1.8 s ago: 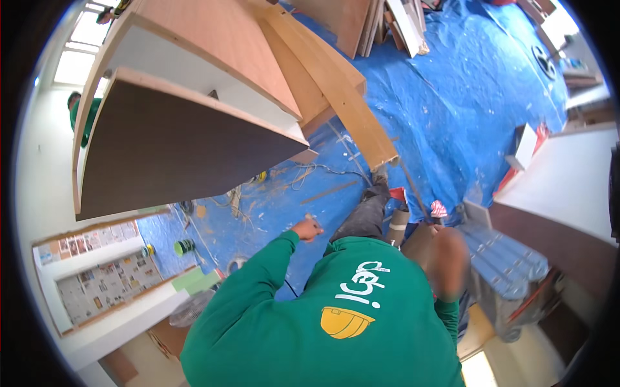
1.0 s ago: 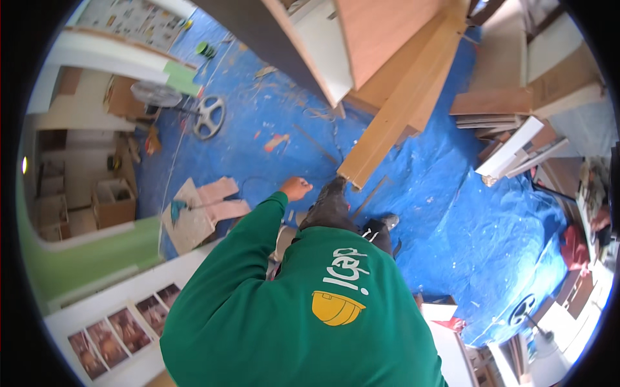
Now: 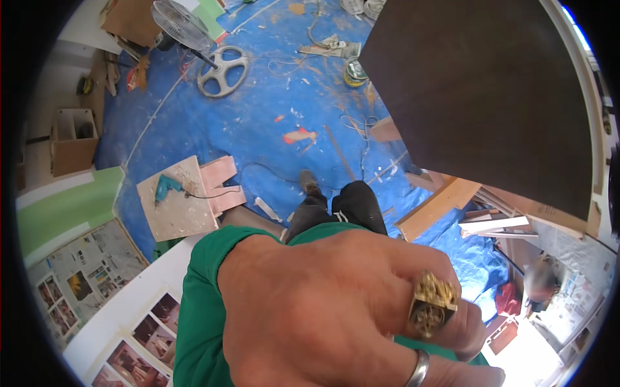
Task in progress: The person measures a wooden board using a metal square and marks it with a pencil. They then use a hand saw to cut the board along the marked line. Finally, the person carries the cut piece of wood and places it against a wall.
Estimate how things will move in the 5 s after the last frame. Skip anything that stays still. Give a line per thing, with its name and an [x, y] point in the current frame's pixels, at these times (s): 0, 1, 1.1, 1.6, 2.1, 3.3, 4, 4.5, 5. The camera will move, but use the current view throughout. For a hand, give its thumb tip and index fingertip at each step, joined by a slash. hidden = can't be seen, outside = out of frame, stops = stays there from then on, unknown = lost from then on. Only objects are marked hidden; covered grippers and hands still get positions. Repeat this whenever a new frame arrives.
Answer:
metal L-shaped square: [453, 58] [453, 58] [453, 58] [453, 58] [461, 59] [311, 56] [366, 249] [378, 303] [418, 320]
left hand: outside outside outside [434, 68]/[432, 67] [453, 76]/[449, 71] [309, 76]/[302, 81] [331, 217]/[339, 212] [382, 277]/[392, 276] [408, 307]/[402, 305]
right hand: [408, 254]/[405, 260] [396, 172]/[392, 179] [389, 177]/[384, 184] [304, 185]/[296, 192] [248, 179]/[239, 185] [314, 171]/[308, 170] [349, 246]/[350, 237] [349, 296]/[344, 292] [398, 322]/[391, 322]

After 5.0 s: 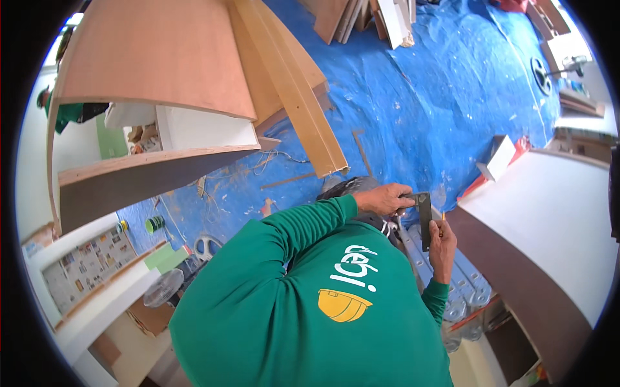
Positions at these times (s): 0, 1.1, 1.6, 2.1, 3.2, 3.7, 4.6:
metal L-shaped square: [424, 208] [370, 53] [341, 34] [268, 55] stops
yellow pencil: [443, 218] [409, 59] [345, 48] [296, 46] [287, 31] [271, 46] [270, 48]
left hand: [412, 204]/[407, 209] [370, 72]/[358, 71] [343, 58]/[330, 64] [271, 72]/[262, 79] stops
right hand: [431, 222]/[431, 227] [407, 61]/[407, 62] [366, 32]/[367, 34] [297, 47]/[298, 50] [289, 37]/[286, 38] [270, 46]/[267, 49] [267, 51]/[263, 53]

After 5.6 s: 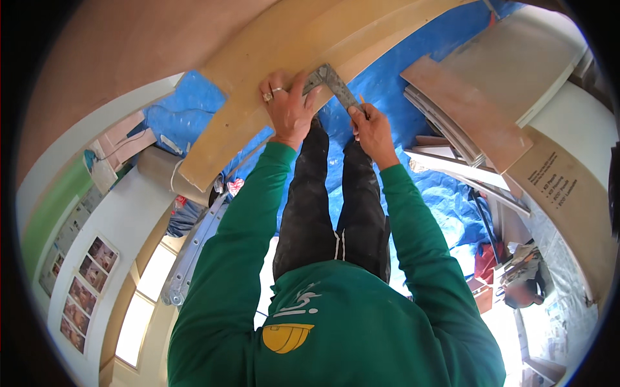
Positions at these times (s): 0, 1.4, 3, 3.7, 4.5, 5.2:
yellow pencil: [362, 102] [348, 78] hidden hidden hidden hidden
left hand: [317, 90]/[299, 67] [311, 84]/[282, 51] [264, 146]/[256, 132] [281, 175]/[275, 176] [222, 153]/[215, 158] [201, 159]/[216, 156]
right hand: [350, 110]/[352, 118] [343, 76]/[338, 65] unknown

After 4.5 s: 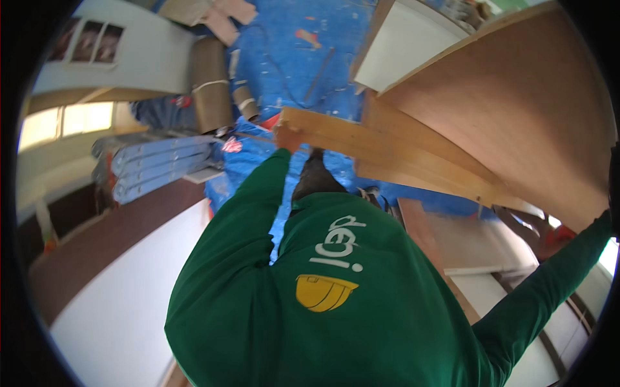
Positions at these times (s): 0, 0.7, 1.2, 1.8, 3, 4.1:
long light wooden board: [387, 150] [387, 150] [387, 150] [387, 150] [368, 158] [407, 161]
left hand: [303, 132]/[290, 126] [283, 115]/[289, 125] [285, 132]/[289, 137] [294, 145]/[289, 142] [283, 147]/[279, 141] [257, 162]/[269, 151]

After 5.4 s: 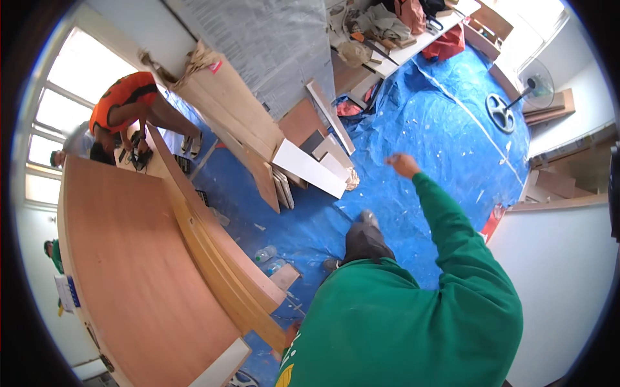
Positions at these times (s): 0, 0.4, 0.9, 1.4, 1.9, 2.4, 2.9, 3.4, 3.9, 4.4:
long light wooden board: [213, 261] [213, 261] [213, 261] [213, 261] [213, 261] [213, 261] [249, 295] [254, 303] [262, 308] [270, 315]
hand saw with orange handle: [374, 47] [374, 47] [370, 31] [392, 149] [350, 347] [277, 316] [319, 266] [324, 299] [315, 323] outside
left hand: [299, 319]/[297, 315] [339, 292]/[339, 291] [369, 266]/[369, 267] [382, 228]/[352, 221] [341, 297]/[334, 296] [272, 304]/[279, 296] [296, 332]/[272, 340] [307, 344]/[283, 349] [329, 356]/[305, 363] [335, 361]/[314, 366]
right hand: [384, 160]/[390, 160] [395, 68]/[402, 68] [381, 48]/[380, 50] [424, 115]/[430, 116] [331, 307]/[310, 296] [323, 291]/[332, 287] [344, 260]/[340, 236] [371, 277]/[359, 263] [361, 292]/[347, 277] [290, 368]/[280, 356]

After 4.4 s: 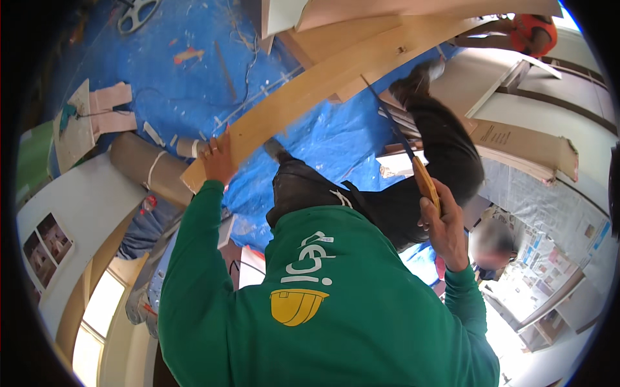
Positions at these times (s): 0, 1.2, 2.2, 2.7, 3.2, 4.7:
long light wooden board: [320, 82] [324, 95] [328, 94] [327, 95] [329, 97] [331, 98]
hand saw with orange handle: [407, 147] [315, 77] [330, 88] [312, 78] stops
left hand: [231, 161]/[226, 133] [300, 80]/[284, 101] [301, 81]/[286, 102] [297, 81]/[284, 101] [256, 108]/[248, 126] [254, 106]/[250, 120]
right hand: [424, 200]/[426, 179] [329, 95]/[332, 94] [355, 116]/[356, 111] [327, 101]/[332, 97] stops

